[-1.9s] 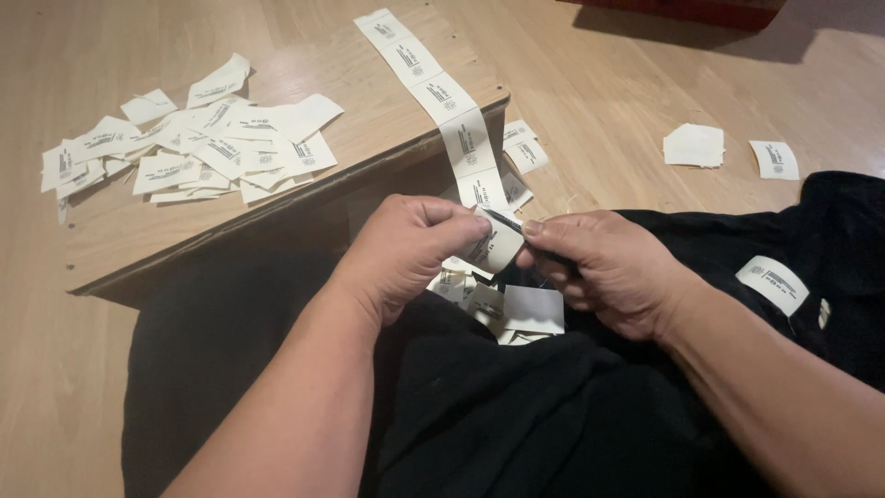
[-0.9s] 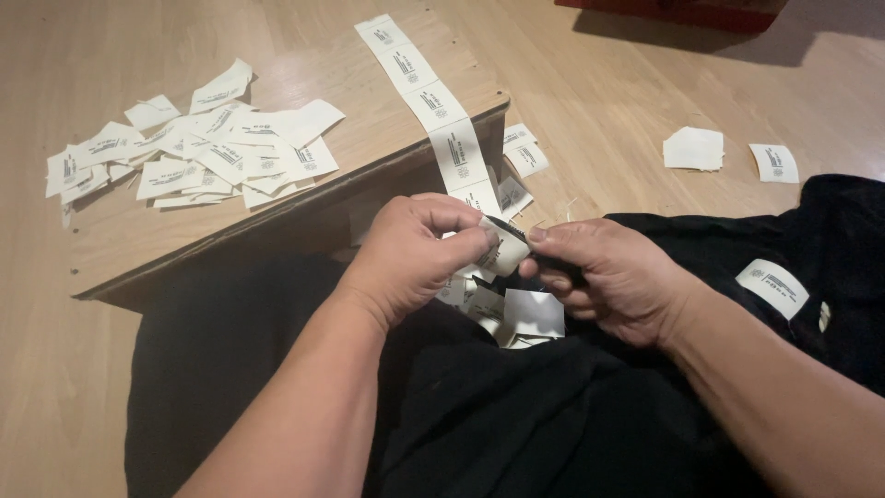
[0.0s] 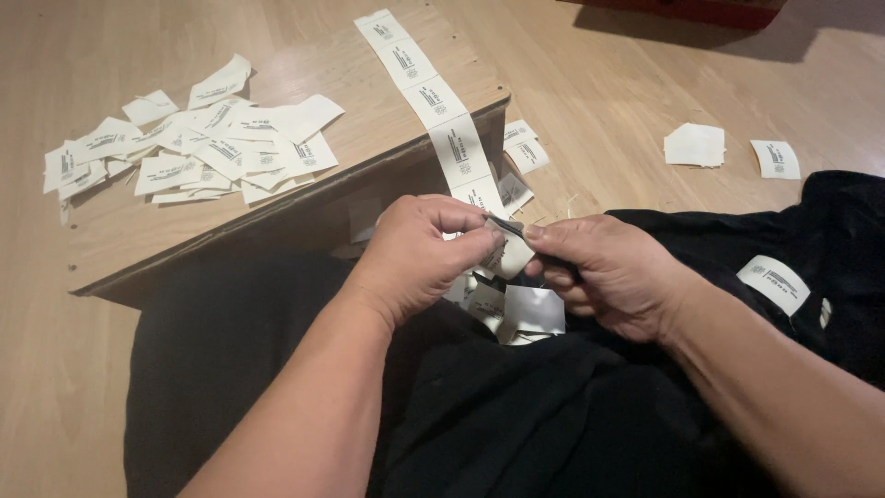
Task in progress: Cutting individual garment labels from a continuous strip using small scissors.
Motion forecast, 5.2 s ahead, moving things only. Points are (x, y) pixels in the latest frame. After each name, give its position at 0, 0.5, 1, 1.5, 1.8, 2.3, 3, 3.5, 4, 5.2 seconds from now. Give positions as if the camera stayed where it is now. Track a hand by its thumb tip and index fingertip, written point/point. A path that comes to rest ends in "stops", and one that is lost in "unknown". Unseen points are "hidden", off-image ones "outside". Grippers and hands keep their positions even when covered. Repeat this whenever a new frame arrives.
small dark scissors: (527, 237) (591, 175) (618, 196) (610, 211) (612, 218) (620, 195) (577, 219) (567, 224) (569, 221) (546, 213)
long strip of white printed labels: (455, 144) (453, 144) (457, 136) (466, 138) (471, 134) (430, 152) (423, 156) stops
left hand: (498, 241)/(510, 244) (549, 300)/(554, 222) (566, 304)/(584, 277) (539, 253)/(555, 235) (548, 250)/(564, 188) (529, 244)/(527, 254) (527, 257)/(534, 248) (542, 260)/(540, 253) (537, 257)/(538, 259) (531, 222)/(532, 215)
right hand: (524, 231)/(527, 270) (547, 181)/(560, 213) (555, 225)/(598, 235) (557, 241)/(597, 246) (560, 254)/(590, 252) (571, 233)/(594, 224) (552, 249)/(551, 244) (556, 247)/(552, 256) (556, 248)/(549, 257) (553, 210)/(569, 260)

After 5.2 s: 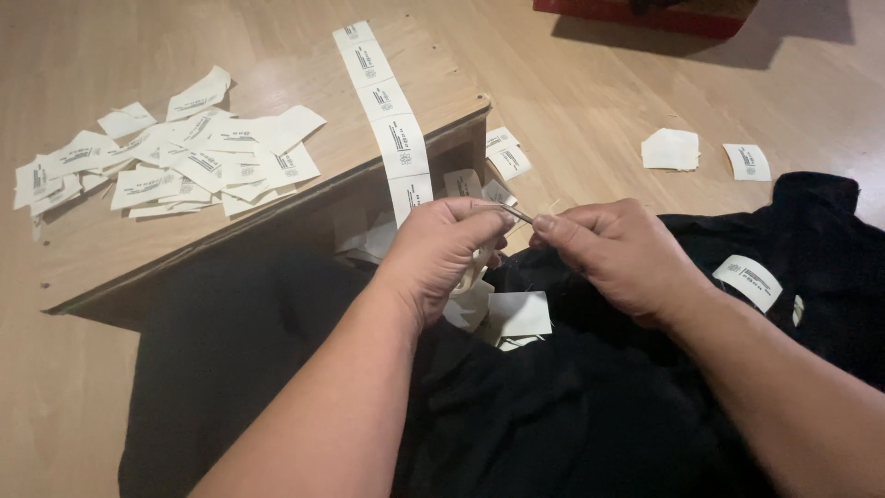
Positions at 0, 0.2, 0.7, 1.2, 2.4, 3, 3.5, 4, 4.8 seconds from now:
small dark scissors: (528, 219) (530, 219) (529, 221) (535, 216) (531, 216) (530, 212) (541, 205) (531, 212) (530, 216)
left hand: (514, 228)/(515, 222) (520, 230)/(520, 224) (513, 229)/(514, 221) (501, 213)/(499, 207) (500, 216)/(502, 207) (494, 203)/(492, 199) (491, 201)/(489, 199) (501, 207)/(499, 204) (505, 215)/(508, 210)
right hand: (535, 216)/(552, 264) (535, 213)/(553, 264) (537, 215)/(538, 259) (552, 216)/(545, 253) (544, 214)/(537, 248) (545, 212)/(537, 247) (554, 205)/(549, 247) (543, 210)/(538, 250) (541, 211)/(535, 251)

